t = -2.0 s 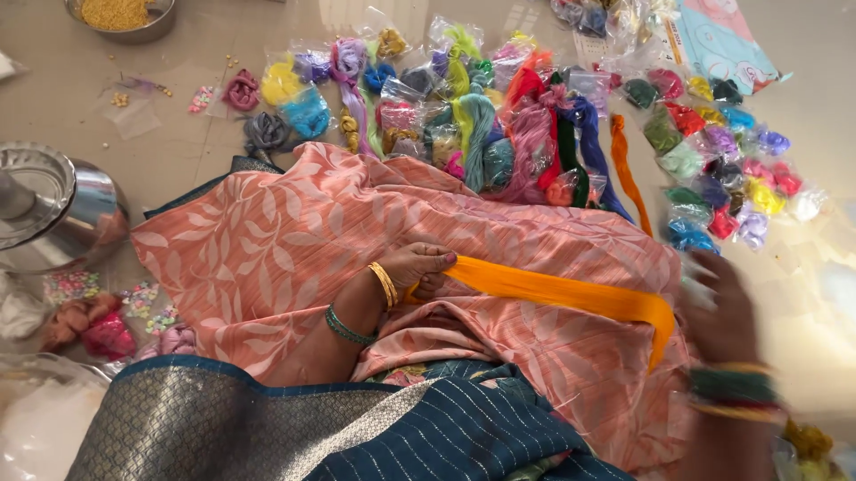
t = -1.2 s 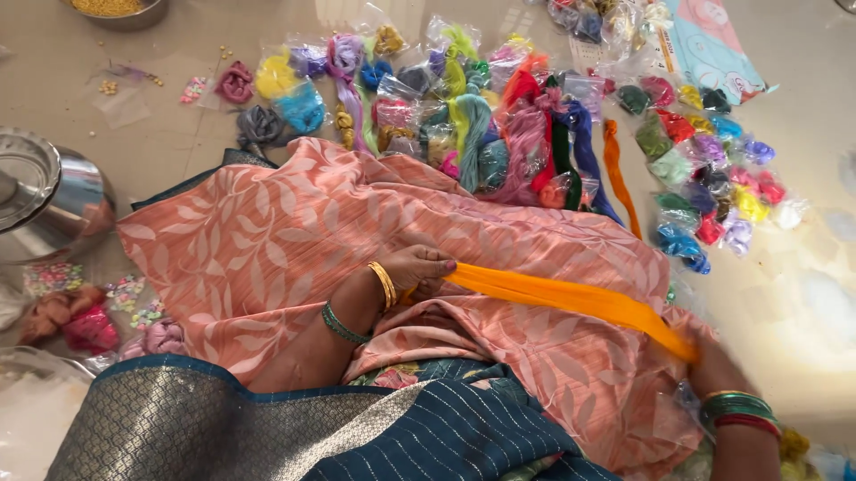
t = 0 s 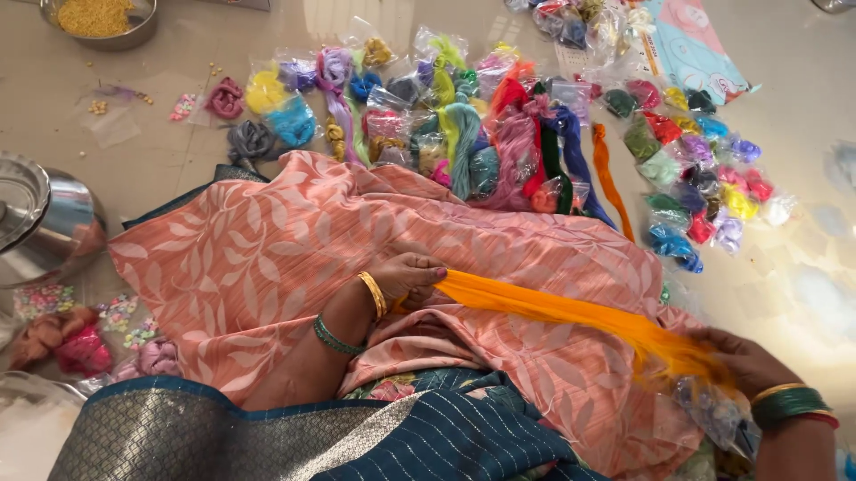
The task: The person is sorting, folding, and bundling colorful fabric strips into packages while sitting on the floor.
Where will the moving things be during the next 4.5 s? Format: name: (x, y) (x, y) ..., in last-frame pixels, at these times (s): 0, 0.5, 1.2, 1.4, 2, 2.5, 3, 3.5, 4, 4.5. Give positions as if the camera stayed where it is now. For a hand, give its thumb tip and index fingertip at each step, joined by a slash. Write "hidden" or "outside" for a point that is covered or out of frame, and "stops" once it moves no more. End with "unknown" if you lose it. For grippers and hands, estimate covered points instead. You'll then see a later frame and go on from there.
bright yellow-orange thread skein: (555, 309) (549, 295) (552, 289) (553, 289) (532, 271) (549, 289) (546, 290) (551, 285) (558, 296) (542, 283)
left hand: (442, 269)/(449, 278) (442, 257)/(448, 266) (442, 253)/(441, 266) (443, 254)/(443, 266) (440, 257)/(436, 266) (442, 263)/(447, 273) (435, 253)/(438, 264) (437, 252)/(439, 262) (431, 254)/(436, 263) (436, 248)/(442, 259)
right hand: (704, 347)/(689, 332) (448, 290)/(451, 234) (675, 373)/(675, 340) (699, 318)/(701, 272) (600, 286)/(598, 255) (646, 343)/(656, 321) (669, 377)/(687, 367) (450, 287)/(460, 228) (712, 363)/(705, 338) (604, 308)/(648, 229)

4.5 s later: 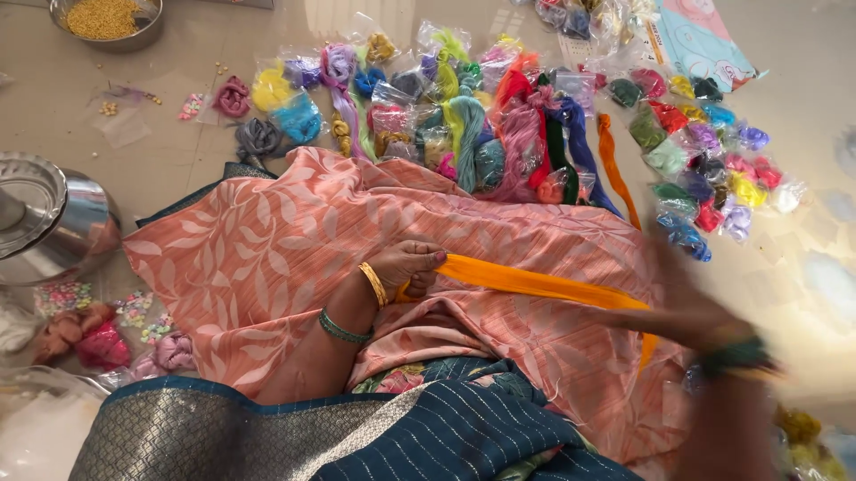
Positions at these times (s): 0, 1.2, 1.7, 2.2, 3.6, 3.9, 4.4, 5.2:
bright yellow-orange thread skein: (548, 286) (554, 289) (546, 285) (543, 285) (507, 294) (509, 256) (548, 313) (551, 296)
left hand: (441, 252)/(447, 262) (423, 240)/(436, 249) (429, 240)/(442, 248) (427, 241)/(443, 248) (479, 251)/(478, 240) (460, 267)/(465, 271) (441, 237)/(455, 250) (471, 268)/(471, 244)
right hand: (612, 309)/(656, 229) (825, 417)/(826, 426) unknown

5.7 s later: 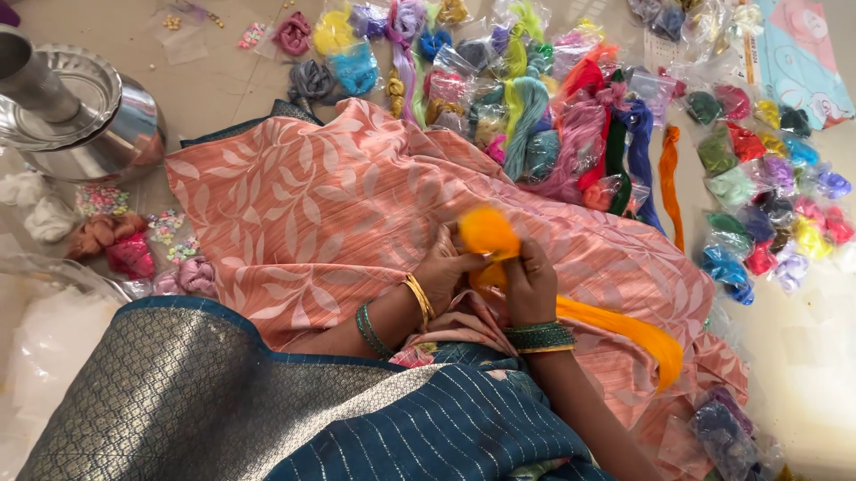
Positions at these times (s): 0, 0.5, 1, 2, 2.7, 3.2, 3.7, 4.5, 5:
bright yellow-orange thread skein: (562, 306) (520, 271) (511, 283) (542, 288) (527, 302) (558, 304) (566, 327) (581, 314) (571, 323)
left hand: (486, 253)/(472, 226) (483, 255)/(494, 229) (432, 217)/(420, 182) (437, 210)/(435, 196) (431, 226)/(444, 172) (483, 270)/(489, 270) (454, 218)/(465, 230) (470, 268)/(474, 261) (478, 294)/(480, 271)
right hand: (508, 254)/(501, 241) (516, 244)/(513, 236) (508, 260)/(506, 239) (639, 316)/(633, 313) (470, 267)/(457, 258) (509, 269)/(498, 242) (467, 298)/(481, 282) (469, 264)/(462, 231) (499, 250)/(490, 259)

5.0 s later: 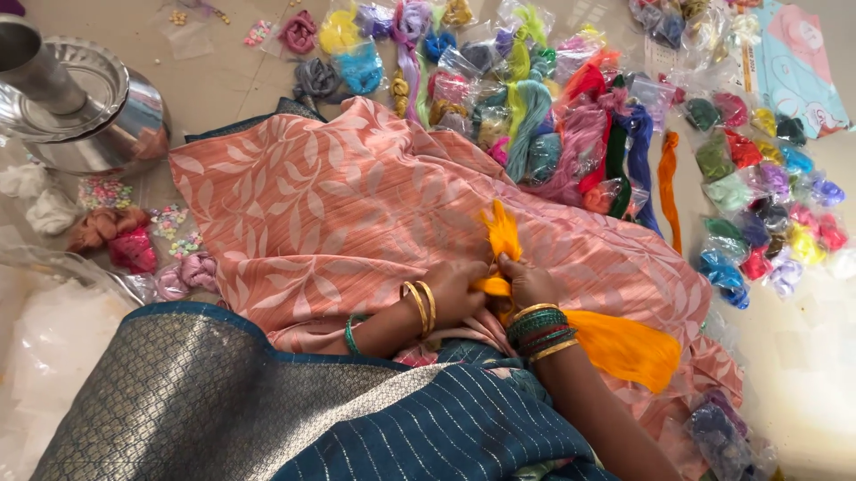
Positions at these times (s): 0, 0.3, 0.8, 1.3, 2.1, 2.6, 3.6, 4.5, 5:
bright yellow-orange thread skein: (578, 329) (580, 327) (583, 325) (586, 332) (576, 332) (572, 333) (578, 329) (524, 296) (521, 296)
left hand: (485, 298)/(487, 275) (488, 280)/(493, 278) (469, 258)/(483, 265) (471, 266)/(481, 266) (479, 266)/(488, 251) (480, 264)/(482, 261) (400, 230)/(404, 234) unknown
right hand: (505, 254)/(497, 263) (511, 247)/(502, 249) (486, 291)/(472, 257) (481, 287)/(480, 278) (491, 269)/(498, 256) (496, 275)/(498, 258) (499, 293)/(502, 275) (516, 305)/(516, 281) (508, 303)/(513, 275)

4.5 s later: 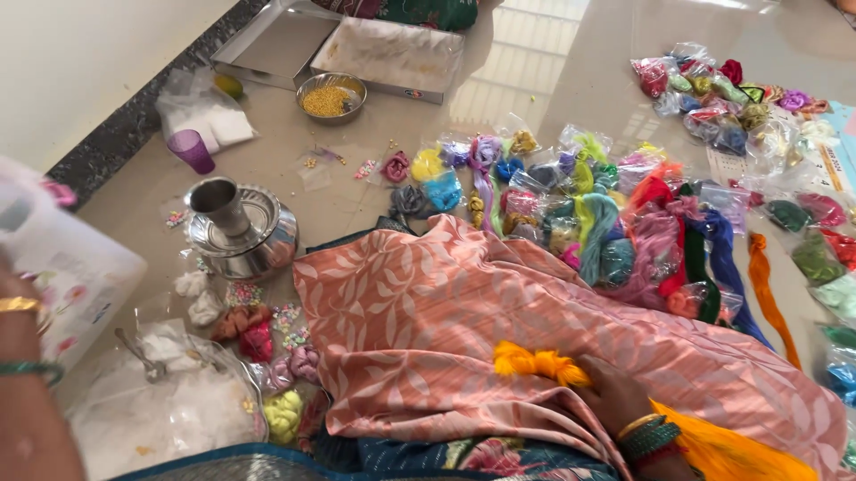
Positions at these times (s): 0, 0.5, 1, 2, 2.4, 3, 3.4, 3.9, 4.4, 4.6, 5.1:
bright yellow-orange thread skein: (582, 375) (578, 375) (584, 362) (633, 352) (677, 384) (558, 368) (584, 378) (534, 380) (484, 361) (472, 361) (501, 376)
translucent floral plastic box with pink handle: (131, 248) (127, 196) (163, 182) hidden hidden hidden hidden hidden hidden hidden hidden
right hand: (574, 384)/(572, 359) (565, 382)/(568, 354) (568, 366)/(569, 344) (763, 437)/(737, 409) (731, 408)/(742, 322) (668, 418)/(645, 395) (649, 413)/(636, 384) (592, 401)/(597, 382) (573, 364)/(578, 350) (545, 345)/(543, 335) (542, 352)/(529, 340)

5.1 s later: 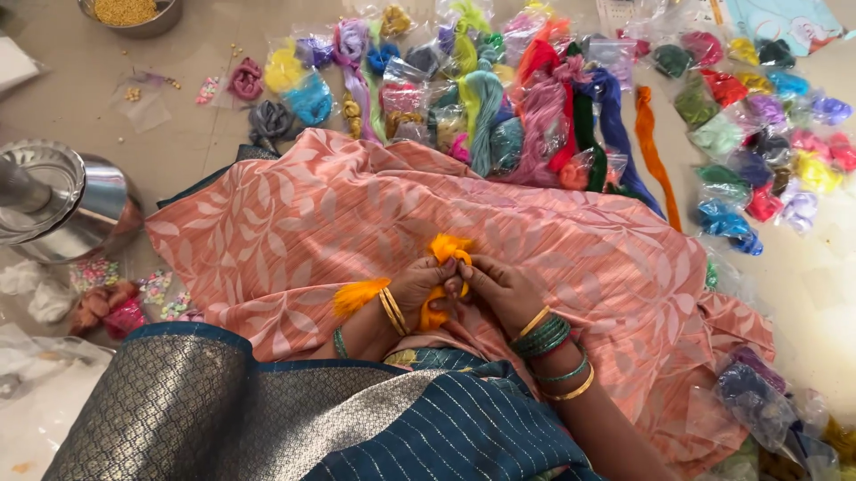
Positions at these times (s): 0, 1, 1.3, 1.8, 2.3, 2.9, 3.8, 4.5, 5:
bright yellow-orange thread skein: (433, 301) (436, 269) (439, 269) (429, 273) (438, 270) (442, 270) (431, 287) (425, 282) (427, 277)
left hand: (451, 258)/(462, 269) (462, 266)/(467, 254) (463, 267)/(466, 263) (451, 278)/(443, 253) (448, 274)/(448, 254) (444, 272)/(446, 258) (451, 256)/(455, 263) (439, 254)/(456, 260) (439, 253)/(453, 260)
right hand: (471, 269)/(458, 258) (476, 277)/(477, 267) (469, 277)/(467, 250) (448, 289)/(440, 258) (460, 276)/(456, 252) (460, 273)/(453, 252) (464, 275)/(453, 252) (460, 268)/(467, 253) (466, 269)/(457, 246)

